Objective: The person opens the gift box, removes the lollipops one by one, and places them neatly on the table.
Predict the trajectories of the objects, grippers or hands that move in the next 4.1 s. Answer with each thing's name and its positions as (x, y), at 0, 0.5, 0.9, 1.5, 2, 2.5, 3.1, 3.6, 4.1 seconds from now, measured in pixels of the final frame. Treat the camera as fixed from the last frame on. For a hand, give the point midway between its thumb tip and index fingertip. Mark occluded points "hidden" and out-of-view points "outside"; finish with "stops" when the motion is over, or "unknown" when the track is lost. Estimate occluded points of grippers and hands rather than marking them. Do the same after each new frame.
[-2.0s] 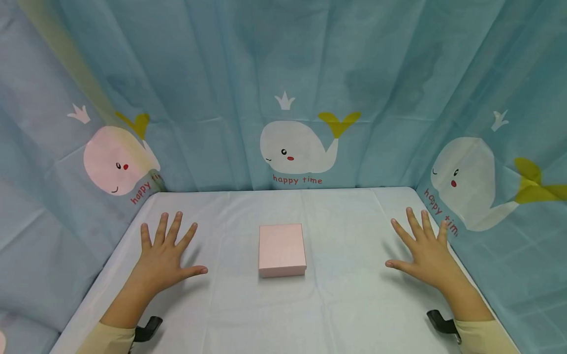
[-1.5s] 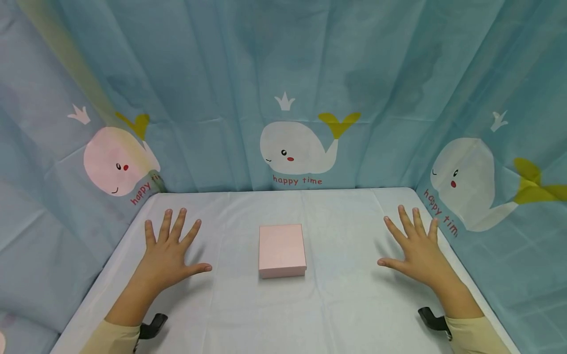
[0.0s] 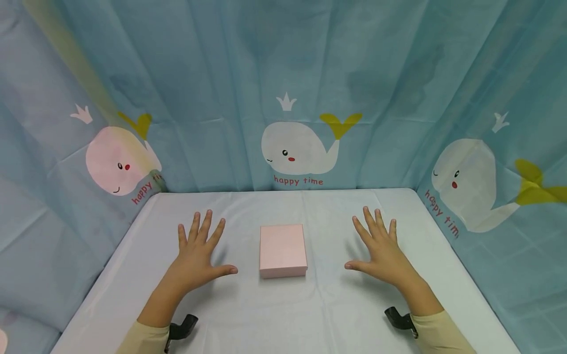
left hand: (223, 247) (235, 250) (243, 252) (251, 255) (258, 260) stops
right hand: (345, 245) (329, 248) unknown

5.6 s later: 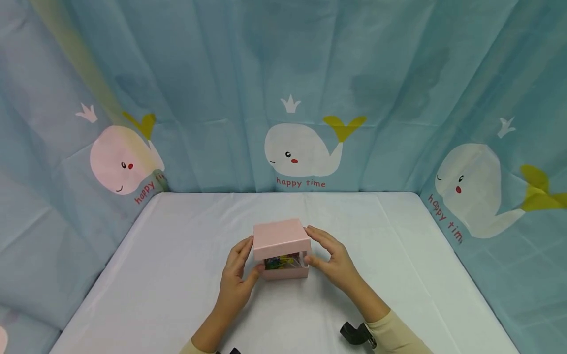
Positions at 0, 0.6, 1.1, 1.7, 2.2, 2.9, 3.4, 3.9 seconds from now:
pink gift box lid: (281, 239) (278, 235) (277, 238) (279, 239) (272, 239) (241, 240) (214, 246) (197, 253)
left hand: (252, 255) (249, 253) (251, 255) (253, 256) (247, 254) (213, 258) (187, 262) (168, 267)
right hand: (299, 246) (299, 244) (296, 248) (296, 250) (289, 251) (255, 249) (228, 252) (209, 259)

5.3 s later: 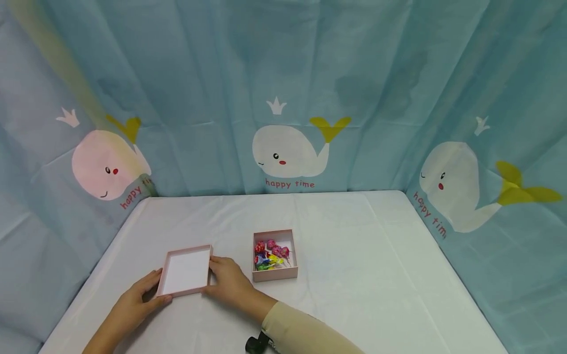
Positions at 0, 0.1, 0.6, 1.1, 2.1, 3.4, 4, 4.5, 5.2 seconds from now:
red lollipop: (260, 248) (260, 248) (260, 248) (260, 248) hidden (258, 248) (257, 249) (265, 236) (297, 226)
left hand: (159, 287) (159, 287) (157, 273) (175, 262) (234, 256) (253, 262) stops
right hand: (196, 278) (196, 278) (194, 281) (198, 278) (250, 243) (252, 248) (252, 249) (259, 237) (292, 226)

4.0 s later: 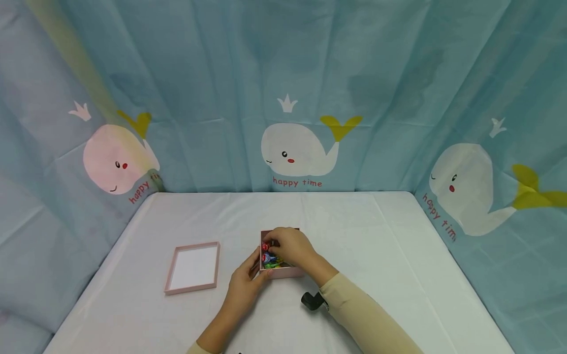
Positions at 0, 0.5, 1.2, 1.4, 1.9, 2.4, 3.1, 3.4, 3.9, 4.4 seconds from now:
red lollipop: (265, 247) (273, 234) (306, 225) (312, 224) (319, 228) (317, 235) stops
right hand: (260, 247) (267, 235) (301, 225) (307, 224) (313, 228) (313, 235) (311, 237) (311, 237) (315, 231) (306, 225)

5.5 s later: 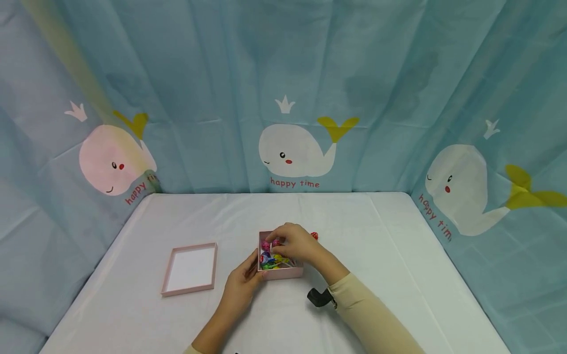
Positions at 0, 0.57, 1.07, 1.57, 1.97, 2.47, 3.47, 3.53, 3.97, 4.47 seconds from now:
blue lollipop: (270, 260) (270, 260) (267, 259) (266, 258) (266, 253) (277, 243) (317, 225) (319, 225) (327, 227) (329, 234)
right hand: (262, 248) (257, 258) (256, 262) (256, 262) (256, 253) (270, 244) (311, 226) (313, 225) (322, 226) (323, 234)

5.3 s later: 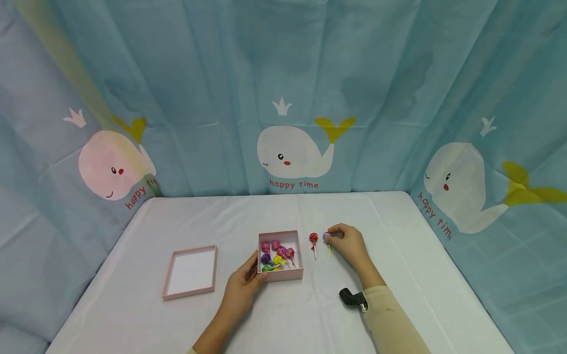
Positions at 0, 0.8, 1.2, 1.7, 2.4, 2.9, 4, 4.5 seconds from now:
yellow lollipop: (278, 260) (278, 260) (278, 260) (278, 260) (278, 260) (278, 259) (274, 254) (275, 244)
right hand: (322, 236) (322, 229) (306, 227) (284, 231) (268, 252) (267, 258) (264, 257) (266, 244)

